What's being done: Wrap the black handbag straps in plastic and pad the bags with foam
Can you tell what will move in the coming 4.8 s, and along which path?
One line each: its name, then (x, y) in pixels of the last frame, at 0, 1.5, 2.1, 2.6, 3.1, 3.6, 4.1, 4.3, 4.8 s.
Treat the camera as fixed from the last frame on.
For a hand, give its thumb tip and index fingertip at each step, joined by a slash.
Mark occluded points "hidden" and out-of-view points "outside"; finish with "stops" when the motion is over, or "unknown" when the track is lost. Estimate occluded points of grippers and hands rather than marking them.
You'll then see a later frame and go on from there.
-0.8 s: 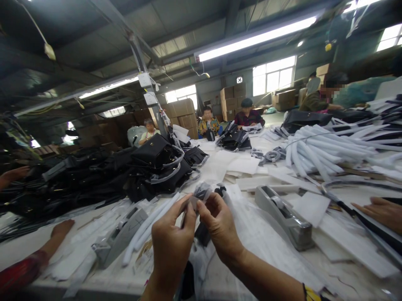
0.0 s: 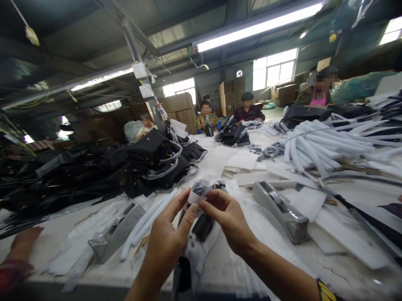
black handbag with plastic-wrapped strap: (196, 238) (197, 220) (197, 233) (197, 233) (200, 221) (193, 226) stops
paper strap band: (195, 199) (189, 202) (198, 201) (200, 202) (207, 206) (216, 205) (217, 204) (198, 193) (198, 193)
left hand: (201, 208)/(193, 190) (194, 201)/(184, 191) (201, 205)/(194, 193) (201, 205)/(196, 195) (210, 211)/(203, 200) (157, 216)/(162, 207) (180, 225)/(179, 221) (180, 222)/(179, 218) (169, 175)/(172, 168)
right hand: (201, 202)/(203, 197) (301, 225)/(303, 229) (199, 201)/(204, 211) (201, 203)/(215, 215) (212, 204)/(226, 177) (211, 195)/(228, 174) (223, 204)/(236, 177) (225, 201)/(232, 178) (197, 199)/(195, 192)

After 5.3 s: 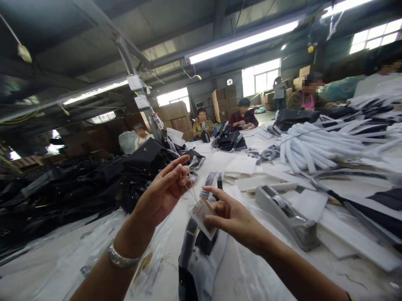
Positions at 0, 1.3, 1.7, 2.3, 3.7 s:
black handbag with plastic-wrapped strap: (201, 242) (201, 249) (199, 231) (201, 236) (201, 236)
hang tag with string: (203, 216) (230, 269) (221, 275) (193, 267) (185, 221)
left hand: (183, 169)/(187, 159) (190, 245)/(194, 241) unknown
right hand: (205, 217)/(203, 189) (207, 241)/(204, 248) (197, 247)/(194, 244) (203, 272)/(194, 257) (181, 234)/(189, 242)

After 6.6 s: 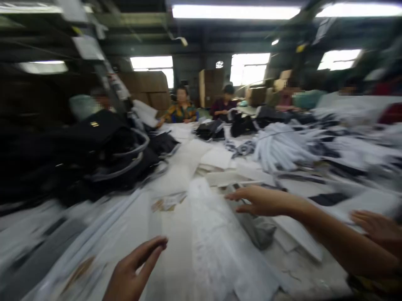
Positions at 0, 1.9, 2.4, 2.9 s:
right hand: (236, 212)/(224, 201) (191, 209)/(184, 206) unknown

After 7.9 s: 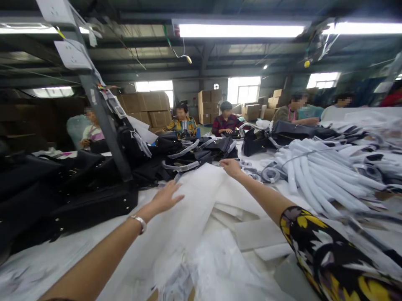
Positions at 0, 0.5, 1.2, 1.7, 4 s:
black handbag with open flap: (219, 150) (219, 150) (246, 135) hidden hidden
gray tape dispenser: hidden hidden (312, 280) (312, 280) (302, 288)
left hand: (181, 196)/(180, 185) (189, 218)/(187, 203) (190, 205)/(188, 194) unknown
right hand: (218, 162)/(218, 162) (213, 157)/(214, 157) (235, 80)/(240, 79) unknown

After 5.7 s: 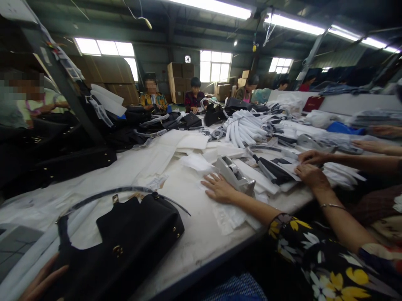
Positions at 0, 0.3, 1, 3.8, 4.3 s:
black handbag with open flap: hidden hidden (134, 256) (150, 225) (150, 225)
pile of clear plastic sleeves: (217, 192) (217, 195) (224, 200) hidden hidden
right hand: (204, 193)/(199, 183) (203, 198)/(199, 185) (191, 213)/(182, 201) (126, 181)/(125, 177) (124, 179)/(123, 175)

